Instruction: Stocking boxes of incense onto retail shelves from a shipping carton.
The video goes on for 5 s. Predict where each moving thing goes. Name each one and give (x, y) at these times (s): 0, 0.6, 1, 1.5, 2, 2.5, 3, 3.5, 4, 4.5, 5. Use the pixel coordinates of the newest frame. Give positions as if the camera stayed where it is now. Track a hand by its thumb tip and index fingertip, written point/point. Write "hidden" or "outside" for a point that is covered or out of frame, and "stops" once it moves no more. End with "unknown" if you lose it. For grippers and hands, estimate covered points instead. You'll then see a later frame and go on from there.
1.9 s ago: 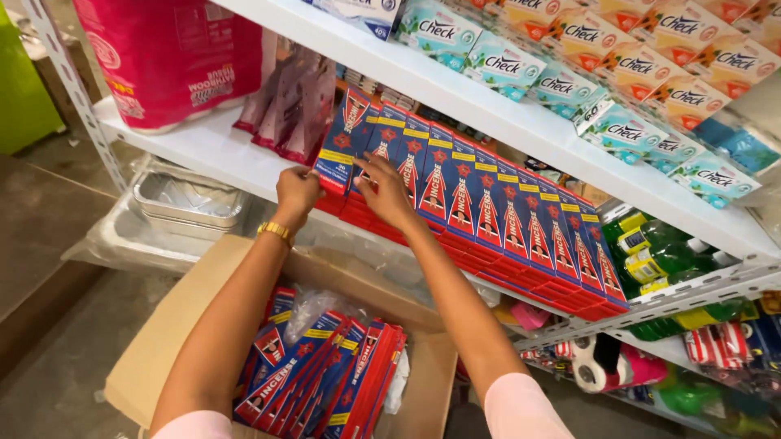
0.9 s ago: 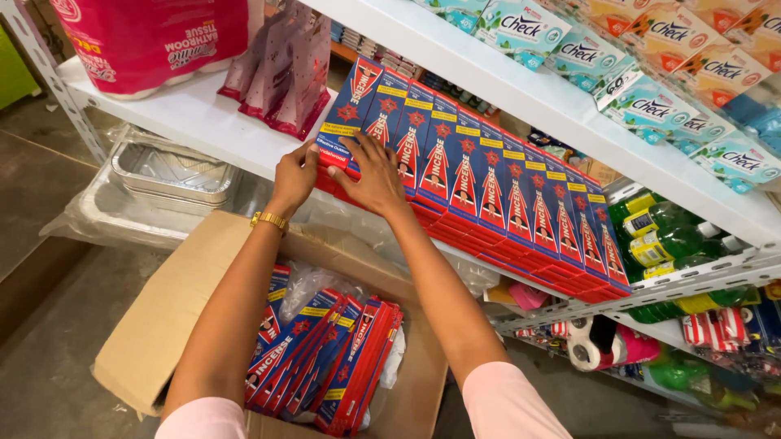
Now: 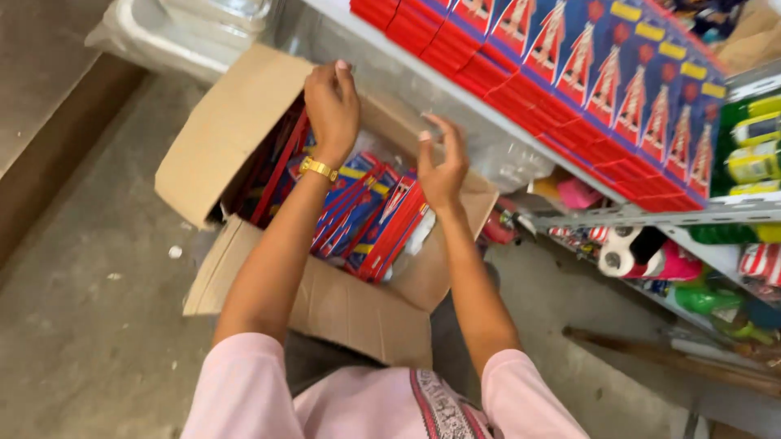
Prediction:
blue and red incense box: hidden (342, 206) (343, 210) (364, 215) (447, 252) (604, 218) (713, 174) (727, 155) (723, 159) (718, 156) hidden
left hand: (344, 64)/(347, 70) (311, 248)/(305, 242) (311, 256)/(291, 230) (342, 236)/(330, 245) (422, 293)/(434, 281) (581, 275)/(586, 257) (678, 199)/(674, 194) (662, 176)/(676, 160) (662, 185)/(685, 167) (658, 181)/(677, 165) (623, 198)/(650, 187)
right hand: (426, 130)/(431, 111) (340, 245)/(333, 246) (319, 252)/(313, 252) (353, 243)/(349, 244) (451, 314)/(447, 298) (569, 323)/(577, 309) (674, 258)/(730, 266) (703, 200)/(742, 200) (695, 199)/(731, 215) (686, 205)/(721, 211) (628, 226)/(653, 222)

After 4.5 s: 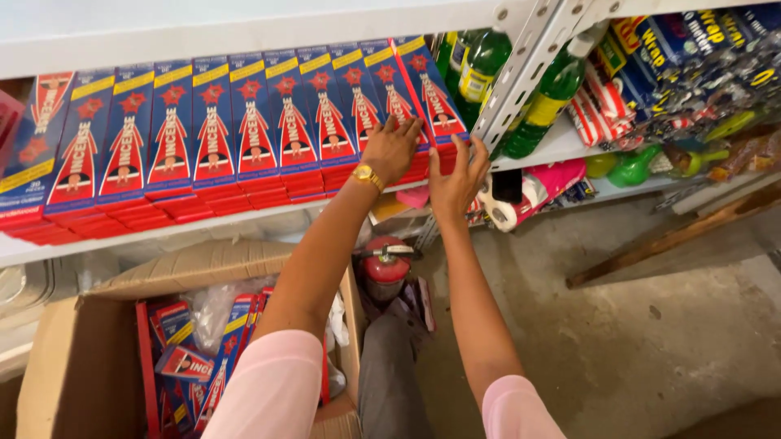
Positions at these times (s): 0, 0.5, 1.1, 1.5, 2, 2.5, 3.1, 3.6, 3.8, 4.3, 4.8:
bunch of red and blue incense boxes: hidden hidden (297, 304) (298, 298) (266, 297) (233, 318) (246, 343) (266, 371) stops
stack of blue incense boxes: hidden hidden (260, 336) (260, 336) (260, 336) (260, 336) (260, 336) (283, 335) (281, 334) (285, 336) (288, 331)
left hand: (417, 141)/(420, 117) (375, 191)/(383, 168) (308, 344)/(304, 344) (305, 348)/(303, 349) (302, 340)/(287, 349) (300, 324)/(320, 336) (332, 349)/(336, 355) (264, 368)/(252, 378) (262, 355)/(262, 369) (262, 342)/(260, 344) (254, 332)/(287, 338)
right hand: (433, 151)/(455, 136) (401, 208)/(410, 191) (317, 354)/(314, 353) (335, 358)/(339, 357) (308, 340)/(336, 309) (299, 327)/(305, 319) (311, 332)/(306, 316) (309, 343)/(317, 338) (298, 351)/(305, 352) (288, 334)/(289, 336) (279, 325)/(286, 330)

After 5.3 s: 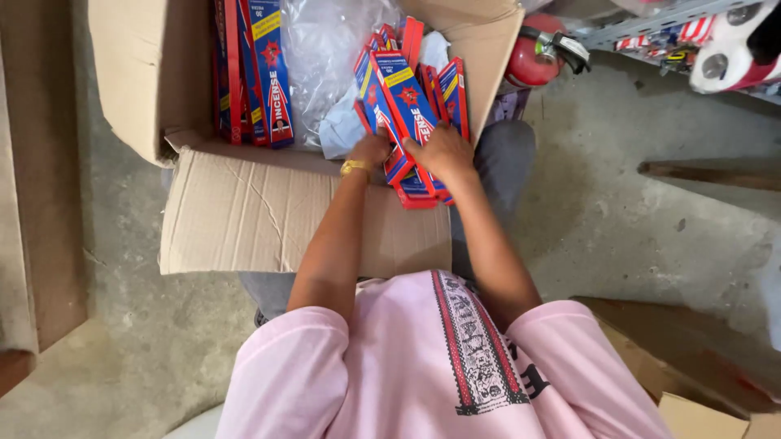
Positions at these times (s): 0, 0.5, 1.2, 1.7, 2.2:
stack of blue incense boxes: (409, 116) (435, 104) (436, 34) outside outside
left hand: (385, 126)/(380, 135) (396, 133)/(388, 134) (431, 120)/(420, 66) (491, 121)/(484, 45) (586, 40)/outside
right hand: (405, 147)/(446, 127) (442, 181)/(468, 143) (478, 183)/(476, 154) (538, 130)/(537, 99) (639, 75)/(656, 30)

